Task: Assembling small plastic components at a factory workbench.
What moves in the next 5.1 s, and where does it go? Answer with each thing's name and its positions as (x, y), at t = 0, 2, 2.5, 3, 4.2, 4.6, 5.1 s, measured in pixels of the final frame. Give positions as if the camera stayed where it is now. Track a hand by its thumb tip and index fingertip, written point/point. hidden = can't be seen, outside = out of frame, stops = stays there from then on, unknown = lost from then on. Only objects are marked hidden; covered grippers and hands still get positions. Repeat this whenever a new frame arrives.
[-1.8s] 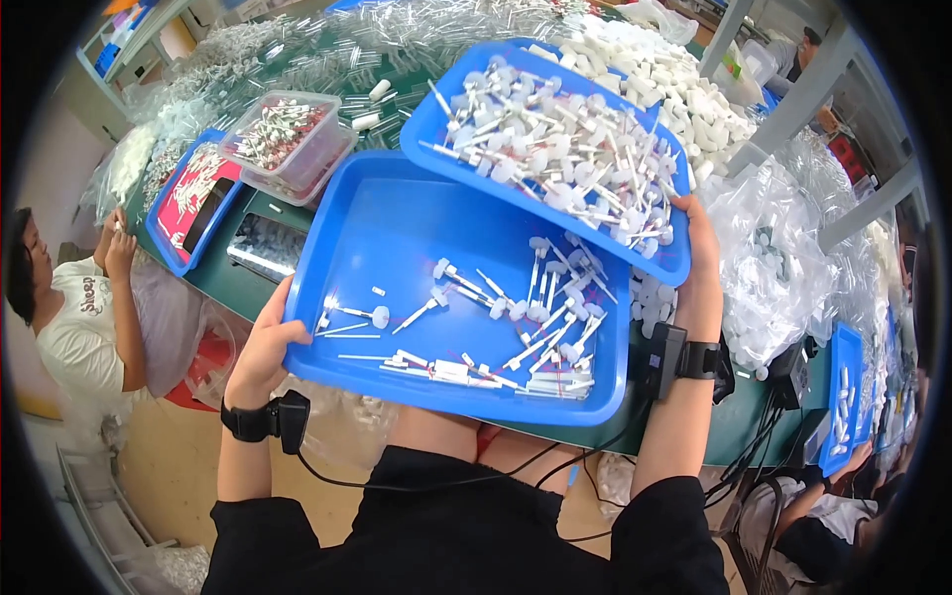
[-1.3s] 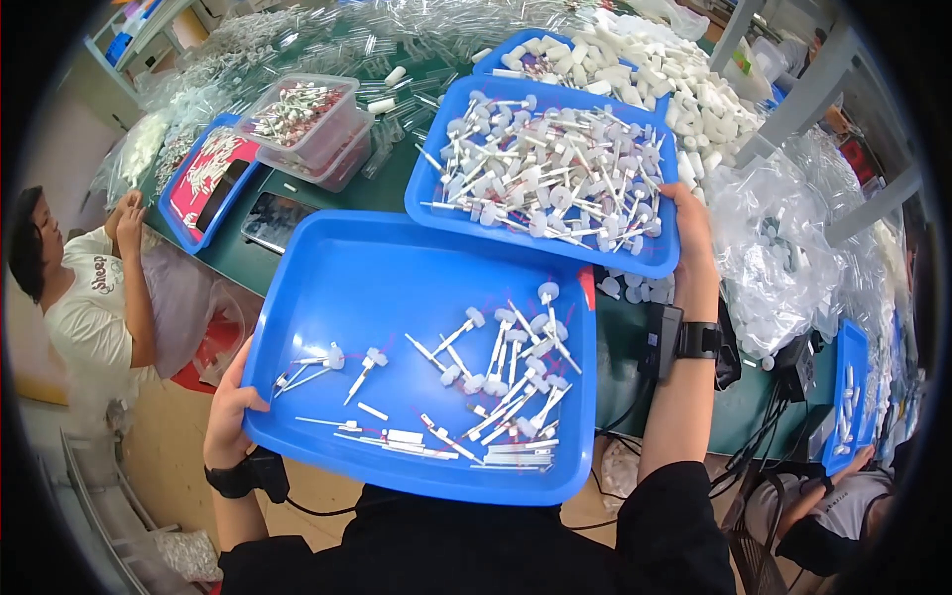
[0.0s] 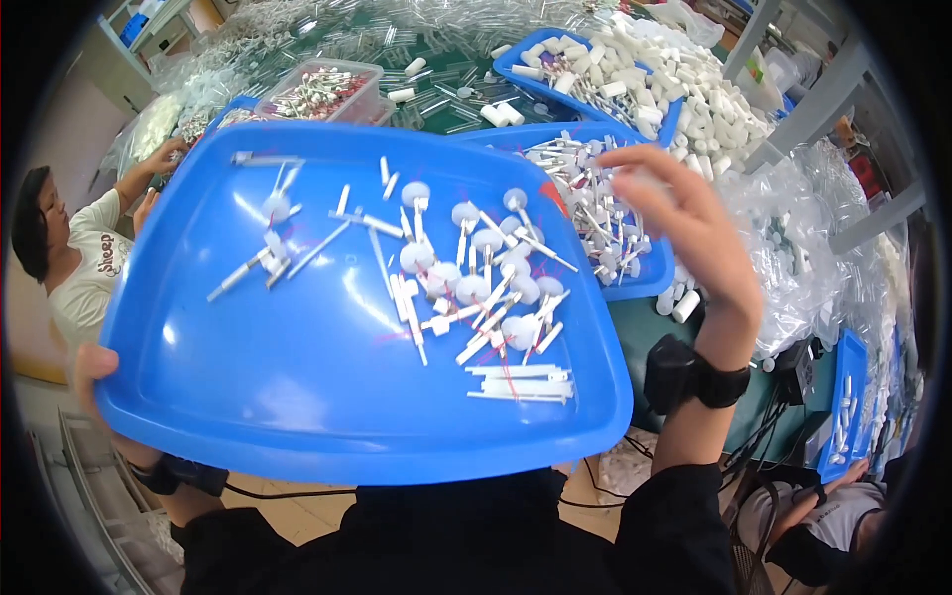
shallow blue plastic tray: (357, 305) (558, 103) (554, 241) (521, 148) (382, 102) (372, 60) (359, 34)
white cylindrical sleeve: hidden hidden hidden (683, 181) hidden hidden (655, 238)
left hand: (121, 342)/(147, 321) outside outside outside (268, 2)/(238, 6) (322, 124)/(218, 1) (226, 6)/outside
right hand: (616, 189)/(612, 174) (599, 145)/(598, 125) (643, 162)/(635, 146) (700, 158)/(679, 148) (538, 304)/(542, 303) (523, 274)/(531, 272) (616, 232)/(615, 228)

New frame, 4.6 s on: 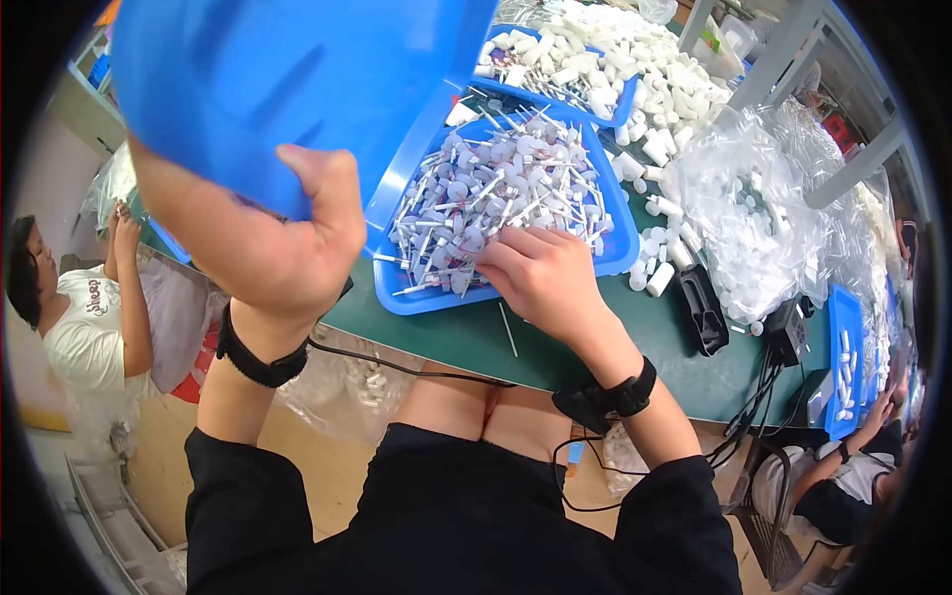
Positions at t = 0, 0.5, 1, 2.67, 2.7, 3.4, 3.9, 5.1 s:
shallow blue plastic tray: (305, 82) (300, 58) (458, 23) (468, 55) stops
white cylindrical sleeve: hidden (613, 212) (633, 207) hidden hidden (590, 306) (572, 331) (601, 205)
left hand: (266, 145)/(162, 57) (180, 48)/(145, 25) (376, 26)/(337, 32) (468, 316)/(493, 313) (468, 315)/(492, 311) (476, 320)/(478, 318) (389, 198)/(382, 191) (466, 83)/(485, 85)
right hand: (488, 266)/(496, 263) (572, 212)/(571, 209) (613, 190)/(622, 196) (566, 313)/(575, 303) (564, 311)/(574, 303) (551, 336)/(557, 314) (553, 336)/(559, 332) (589, 189)/(585, 181)

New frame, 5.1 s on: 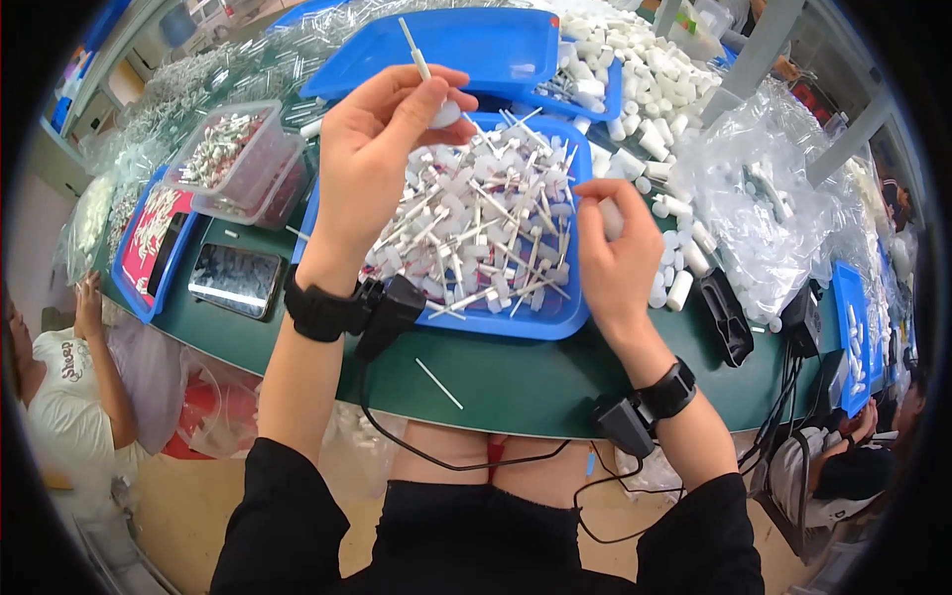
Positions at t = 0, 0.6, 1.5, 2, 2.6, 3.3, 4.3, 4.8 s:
white cylindrical sleeve: (610, 219) (568, 285) (487, 399) (640, 223) (614, 219) (592, 212) (587, 245) (537, 185)
white stem with translucent cap: (430, 82) (419, 104) (465, 185) (484, 220) (532, 211) (545, 202) (553, 243) (497, 189)
left hand: (435, 80)/(460, 81) (390, 92)/(463, 76) (414, 90)/(477, 83) (534, 192)/(554, 182) (526, 217)/(541, 198) (527, 216)/(549, 163) (546, 257)/(555, 222) (524, 208)/(519, 171)
right hand: (593, 200)/(588, 191) (442, 388)/(464, 390) (453, 383)/(439, 374) (645, 193)/(631, 183) (594, 235)/(595, 179) (607, 226)/(592, 185) (580, 257)/(587, 199) (673, 203)/(674, 182)

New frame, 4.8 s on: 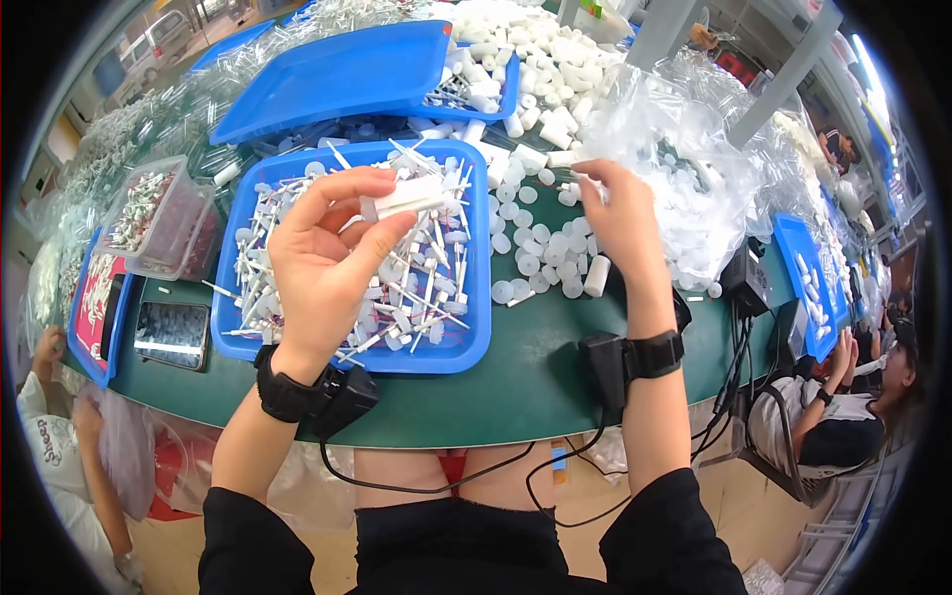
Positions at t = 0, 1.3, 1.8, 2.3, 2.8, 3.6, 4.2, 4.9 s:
white cylindrical sleeve: (409, 196) (409, 204) (423, 224) (457, 237) (467, 251) (471, 259) (461, 264) (471, 236)
white stem with translucent cap: (370, 208) (368, 213) (377, 228) (420, 235) (431, 253) (433, 257) (427, 261) (444, 219)
clear plastic tube: (573, 174) (508, 187) (489, 223) (478, 237) (471, 252) (475, 260) (464, 265) (471, 236)
left hand: (401, 221)/(388, 186) (401, 218)/(397, 191) (400, 227)/(401, 199) (411, 256)/(419, 219) (409, 275)/(421, 245) (418, 272)/(423, 239) (420, 299)/(413, 239) (426, 258)/(427, 197)
right hand: (578, 185)/(577, 164) (502, 217)/(490, 166) (485, 244)/(478, 191) (468, 263)/(457, 209) (461, 272)/(461, 225) (462, 272)/(468, 234) (474, 268)/(463, 248) (453, 260)/(467, 218)

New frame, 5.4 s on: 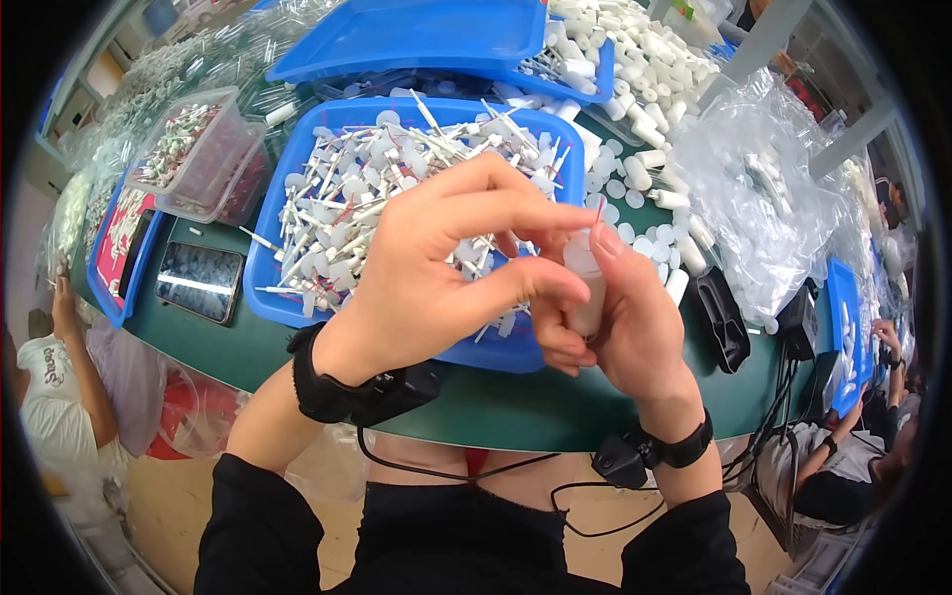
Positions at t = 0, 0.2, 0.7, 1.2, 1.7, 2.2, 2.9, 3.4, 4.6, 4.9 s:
white cylindrical sleeve: (585, 295) (607, 283) (602, 286) hidden hidden hidden hidden hidden hidden hidden
white stem with translucent cap: (585, 253) (614, 250) (608, 265) hidden hidden hidden hidden hidden hidden hidden
clear plastic tube: (585, 295) (607, 283) (602, 286) hidden hidden hidden hidden hidden hidden hidden
white stem with translucent cap: hidden hidden hidden hidden (425, 120) (449, 115) (474, 145) (495, 154) (529, 177) (534, 172)
white cylindrical sleeve: hidden hidden hidden hidden hidden hidden hidden hidden (606, 182) (631, 201)
left hand: (556, 272)/(584, 225) (553, 278)/(574, 221) (558, 268)/(576, 231) (492, 226)/(493, 208) (446, 128)/(445, 120) (427, 144)/(457, 139) (478, 176)/(496, 124) (478, 190)/(484, 107) (470, 143)/(497, 138) (476, 148)/(495, 139)
right hand: (597, 227)/(548, 291) (638, 210)/(597, 303) (622, 195)/(599, 305) (649, 193)/(659, 212) (673, 196)/(685, 181) (602, 213)/(614, 201) outside (630, 250)/(606, 250) (607, 191)/(600, 137) (625, 229)/(639, 184)

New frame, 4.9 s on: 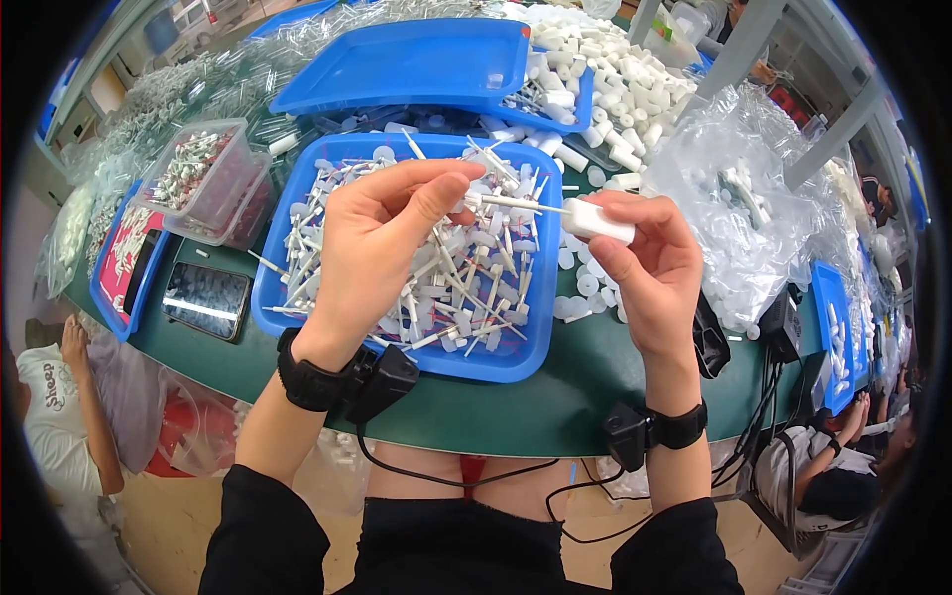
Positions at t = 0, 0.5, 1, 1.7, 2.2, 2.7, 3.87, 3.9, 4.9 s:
white stem with translucent cap: (509, 201) (515, 221) (510, 239) (425, 164) (418, 173) (430, 178) (454, 196) (455, 196) (514, 232)
white cylindrical sleeve: (598, 222) (585, 237) (559, 245) (469, 163) (467, 184) (475, 197) (499, 206) (500, 206) (554, 242)
clear plastic tube: hidden hidden hidden hidden (652, 190) (639, 183) (567, 225) (572, 227) (567, 245)
left hand: (458, 182)/(475, 173) (482, 211)/(494, 191) (499, 259)/(518, 207) (429, 170)/(443, 142) (432, 187)/(449, 148) (440, 188)/(471, 173) (471, 203)/(483, 181) (472, 204)/(485, 181) (513, 253)/(522, 203)
right hand: (593, 247)/(604, 205) (577, 254)/(584, 218) (570, 259)/(562, 225) (637, 222)/(646, 209) (638, 207)/(647, 193) (632, 196)/(632, 178) (552, 254)/(560, 193) (553, 253)/(564, 192) (548, 264)/(552, 201)

